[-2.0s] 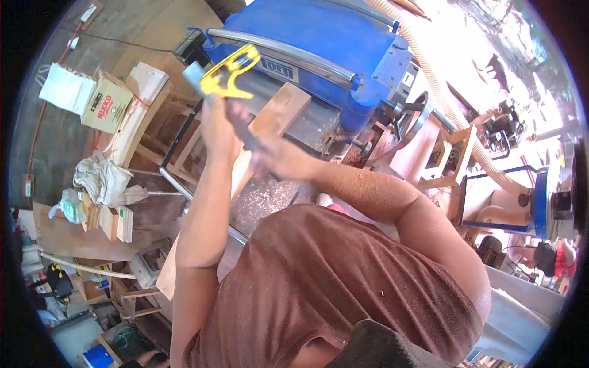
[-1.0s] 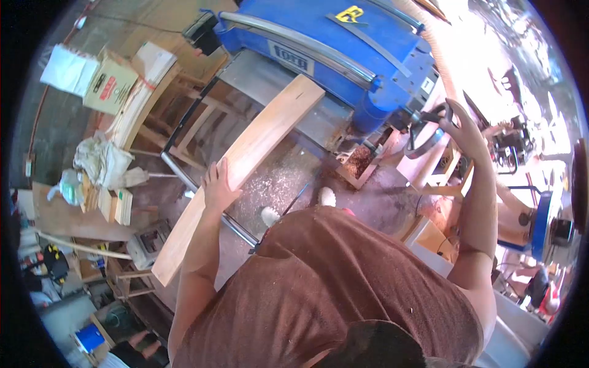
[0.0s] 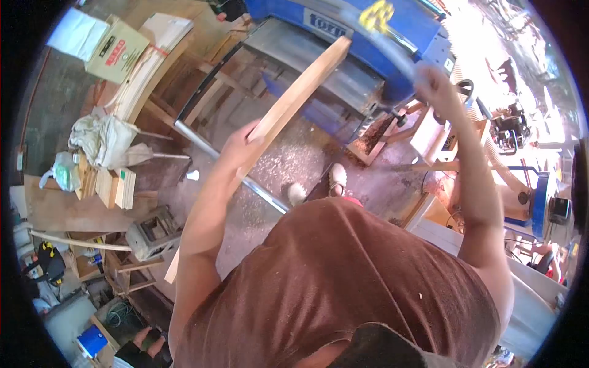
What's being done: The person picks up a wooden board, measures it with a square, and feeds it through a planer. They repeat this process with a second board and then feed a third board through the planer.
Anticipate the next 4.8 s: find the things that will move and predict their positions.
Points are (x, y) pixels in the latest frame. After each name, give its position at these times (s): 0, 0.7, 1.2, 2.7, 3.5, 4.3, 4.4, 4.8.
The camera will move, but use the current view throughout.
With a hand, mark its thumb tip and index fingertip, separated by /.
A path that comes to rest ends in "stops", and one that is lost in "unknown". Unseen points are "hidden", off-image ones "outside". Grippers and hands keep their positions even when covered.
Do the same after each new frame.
combination square with yellow head: (385, 39) (309, 123) (308, 124) (401, 29) stops
long pale wooden board: (253, 147) (258, 129) (264, 122) (300, 100) (308, 102) (290, 101) (284, 113) (274, 121)
wooden frame furniture piece with reddish panel: (440, 140) (440, 140) (440, 140) (440, 140) (454, 130) (466, 170) stops
left hand: (262, 136)/(260, 121) (272, 109)/(274, 103) (280, 114)/(274, 103) (293, 117)/(282, 111) (315, 87)/(298, 67) (296, 87)/(276, 70) (293, 90)/(275, 74) (298, 90)/(293, 76)
right hand: (414, 79)/(414, 72) (332, 155)/(336, 145) (331, 153)/(336, 146) (466, 163)/(467, 166) (473, 150)/(475, 151) (480, 193)/(479, 193) (478, 186)/(478, 186) (505, 124)/(503, 118)

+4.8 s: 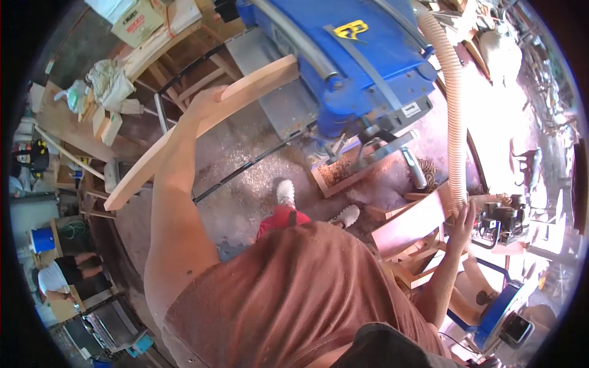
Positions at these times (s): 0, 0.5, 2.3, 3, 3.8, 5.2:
combination square with yellow head: (357, 53) (357, 53) (357, 53) (349, 44) (243, 104) (243, 102)
long pale wooden board: (189, 120) (184, 123) (193, 114) (185, 117) (191, 115) (197, 106)
planer handwheel with crank handle: (382, 158) (394, 156) (387, 152) (374, 148) stops
left hand: (224, 98)/(228, 85) (224, 102)/(223, 87) (224, 101)/(220, 94) (220, 96)/(220, 88) (224, 91)/(227, 82) (231, 92)/(231, 84)
right hand: (467, 206)/(472, 199) (360, 183)/(369, 172) (408, 147)/(415, 149) (355, 66)/(367, 55) (250, 128)/(258, 126) (253, 134)/(259, 134)

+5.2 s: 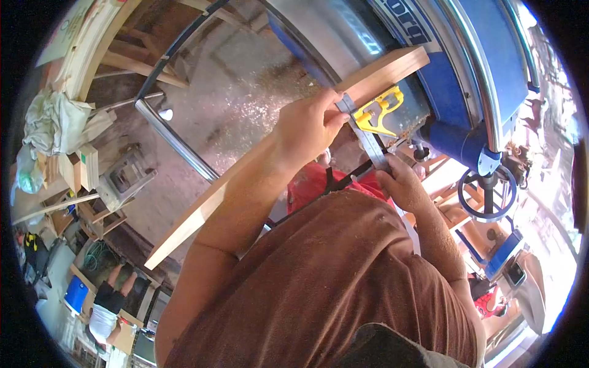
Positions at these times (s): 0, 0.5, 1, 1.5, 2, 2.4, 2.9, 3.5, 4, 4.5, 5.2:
combination square with yellow head: (366, 131) (368, 130) (410, 161) (533, 94) (496, 59) stops
long pale wooden board: (276, 143) (278, 141) (267, 137) (254, 147) (250, 138) (251, 132) (266, 106) (272, 102) (270, 106) (267, 107) (254, 119)
planer handwheel with crank handle: (486, 191) (486, 191) (486, 191) (486, 191) (486, 191) (489, 196) (482, 178) (476, 176) (472, 165) (474, 166) (484, 185)
left hand: (346, 115)/(340, 96) (342, 107)/(338, 92) (312, 141)/(308, 109) (296, 180)/(288, 129) (298, 160)/(297, 114) (300, 157)/(293, 111) (374, 110)/(381, 80) (373, 108)/(381, 77) (369, 113)/(382, 78) (363, 114)/(381, 79) (372, 110)/(389, 75)
right hand: (379, 173)/(379, 166) (379, 172)/(379, 166) (429, 211)/(429, 193) (523, 121)/(523, 113) (525, 99)/(537, 85) (517, 205)/(519, 189) (514, 191)/(509, 188) (484, 207)/(487, 200) (478, 176)/(483, 174) (501, 177)/(499, 176) (507, 220)/(493, 220)

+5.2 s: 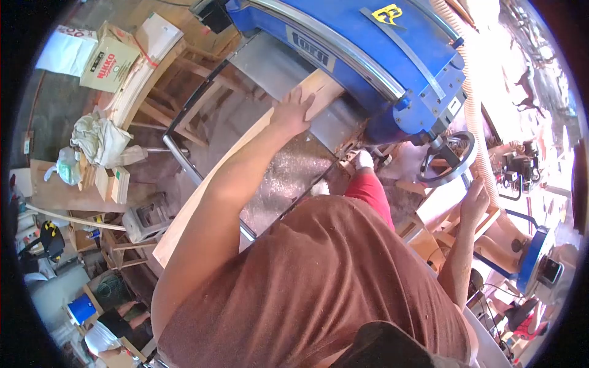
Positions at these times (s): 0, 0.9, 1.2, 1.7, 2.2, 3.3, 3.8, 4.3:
long pale wooden board: (237, 149) (250, 168) (248, 166) (246, 167) (263, 158) (258, 152) (261, 152) (287, 139)
left hand: (307, 122)/(312, 93) (252, 192)/(238, 155) (260, 180)/(247, 143) (245, 159)/(233, 137) (197, 26)/(203, 25) (255, 173)/(248, 143) (267, 170)/(260, 140) (282, 154)/(275, 129)
right hand: (482, 175)/(471, 188) (445, 182)/(438, 191) (455, 150)/(455, 152) (455, 153)/(455, 152) (457, 158)/(456, 160) (453, 159)/(453, 157) (447, 158)/(448, 154) (469, 168)/(470, 160)

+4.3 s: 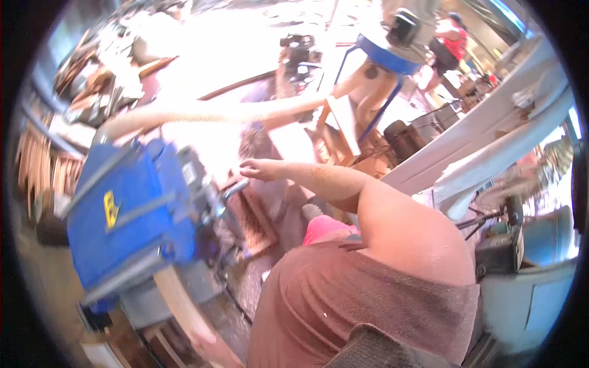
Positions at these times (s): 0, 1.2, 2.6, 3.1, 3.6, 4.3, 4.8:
long pale wooden board: (198, 327) (230, 338) (202, 335) (205, 351) (198, 340) (204, 343) (193, 339)
planer handwheel with crank handle: (217, 210) (217, 210) (217, 210) (217, 210) (217, 210) (229, 212) (229, 201)
left hand: (213, 328)/(191, 327) (274, 273)/(265, 282) (195, 318)/(179, 326) (198, 317)/(171, 328) (190, 304)/(165, 315) (218, 344)/(196, 352) (187, 309)/(163, 320)
right hand: (246, 171)/(244, 161) (391, 22)/(391, 14) (286, 168)/(276, 145) (268, 180)/(256, 159) (242, 199)/(220, 182) (241, 201)/(227, 189) (243, 201)/(223, 190)

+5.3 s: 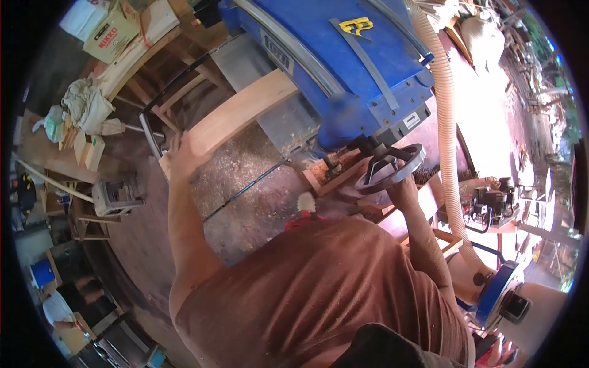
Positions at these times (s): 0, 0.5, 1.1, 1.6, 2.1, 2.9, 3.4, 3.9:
long pale wooden board: (225, 120) (246, 109) (272, 102) (272, 102) (380, 39) (410, 33) (411, 32) (420, 33)
left hand: (208, 154)/(188, 127) (231, 136)/(209, 110) (260, 91)/(241, 75) (415, 31)/(419, 8) (416, 29)/(405, 19) stops
right hand: (388, 181)/(398, 160) (389, 180)/(401, 157) (429, 137)/(425, 137) (465, 69)/(461, 72) (414, 32)/(410, 37) (415, 35)/(407, 37) (411, 36)/(405, 37) (426, 31)/(422, 30)

